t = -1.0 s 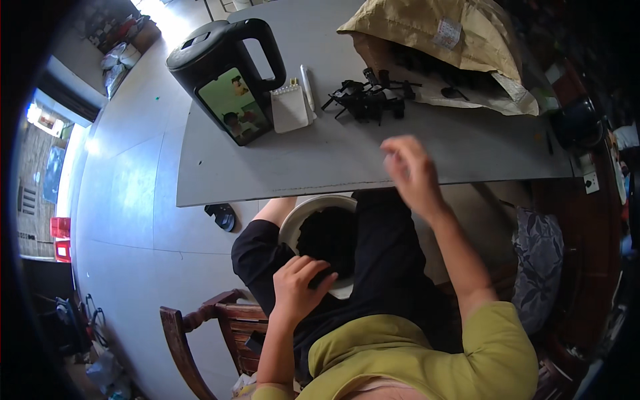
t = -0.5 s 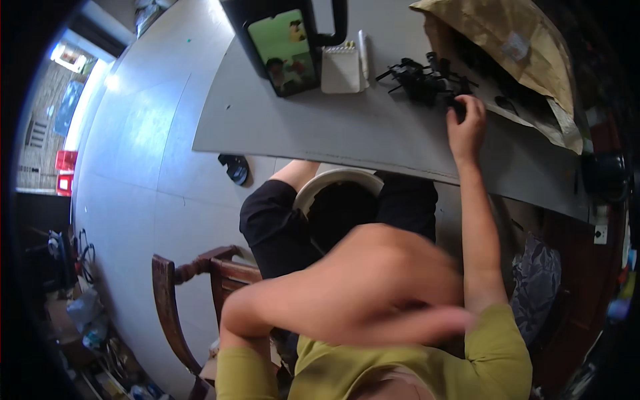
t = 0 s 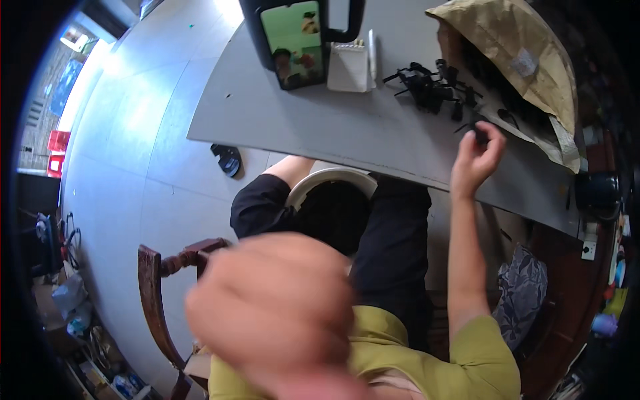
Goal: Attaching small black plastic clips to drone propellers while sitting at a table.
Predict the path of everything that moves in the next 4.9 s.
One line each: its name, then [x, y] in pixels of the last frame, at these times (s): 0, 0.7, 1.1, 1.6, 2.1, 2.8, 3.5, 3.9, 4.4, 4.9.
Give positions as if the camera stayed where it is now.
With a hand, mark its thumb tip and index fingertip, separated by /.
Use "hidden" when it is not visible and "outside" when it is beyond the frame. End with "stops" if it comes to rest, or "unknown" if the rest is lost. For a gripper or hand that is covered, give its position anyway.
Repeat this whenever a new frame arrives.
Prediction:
small black plastic clip piece with stem: [479, 133] [352, 246] [351, 253] [347, 249] [341, 306] hidden hidden hidden hidden hidden
small black plastic clip piece with stem: [457, 111] [457, 111] [457, 111] [457, 111] [457, 111] [461, 128] [358, 243] [365, 269] [366, 281] [368, 270]
left hand: [382, 347]/[344, 330] [351, 259]/[355, 229] [348, 260]/[359, 234] [351, 268]/[345, 240] [338, 321]/[341, 300] [333, 274]/[326, 278] [343, 244]/[351, 229] [349, 271]/[353, 257] [349, 282]/[362, 268] [360, 276]/[371, 255]
right hand: [470, 133]/[479, 127] [368, 261]/[374, 241] [357, 254]/[364, 241] [386, 226]/[346, 237] [346, 315]/[342, 307] [455, 128]/[463, 122] [359, 249]/[358, 229] [397, 277]/[372, 255] [381, 301]/[372, 273] [376, 263]/[377, 258]

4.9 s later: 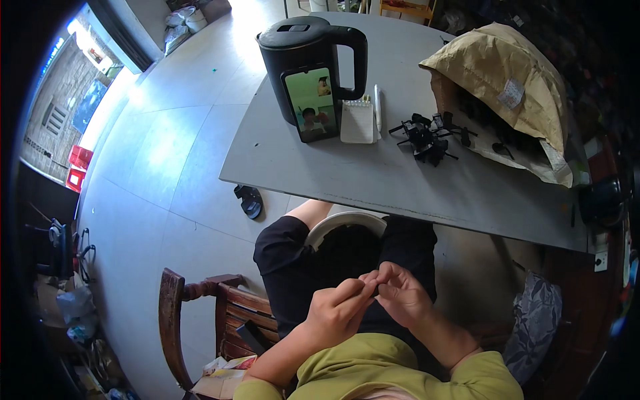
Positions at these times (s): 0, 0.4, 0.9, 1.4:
small black plastic clip piece with stem: [374, 291] [362, 290] [363, 307] [364, 325]
left hand: [368, 299]/[377, 279] [364, 299]/[367, 279] [364, 318]/[361, 304] [359, 338]/[359, 322]
right hand: [382, 287]/[383, 283] [370, 279]/[368, 275] [367, 304]/[360, 301] [368, 329]/[358, 334]

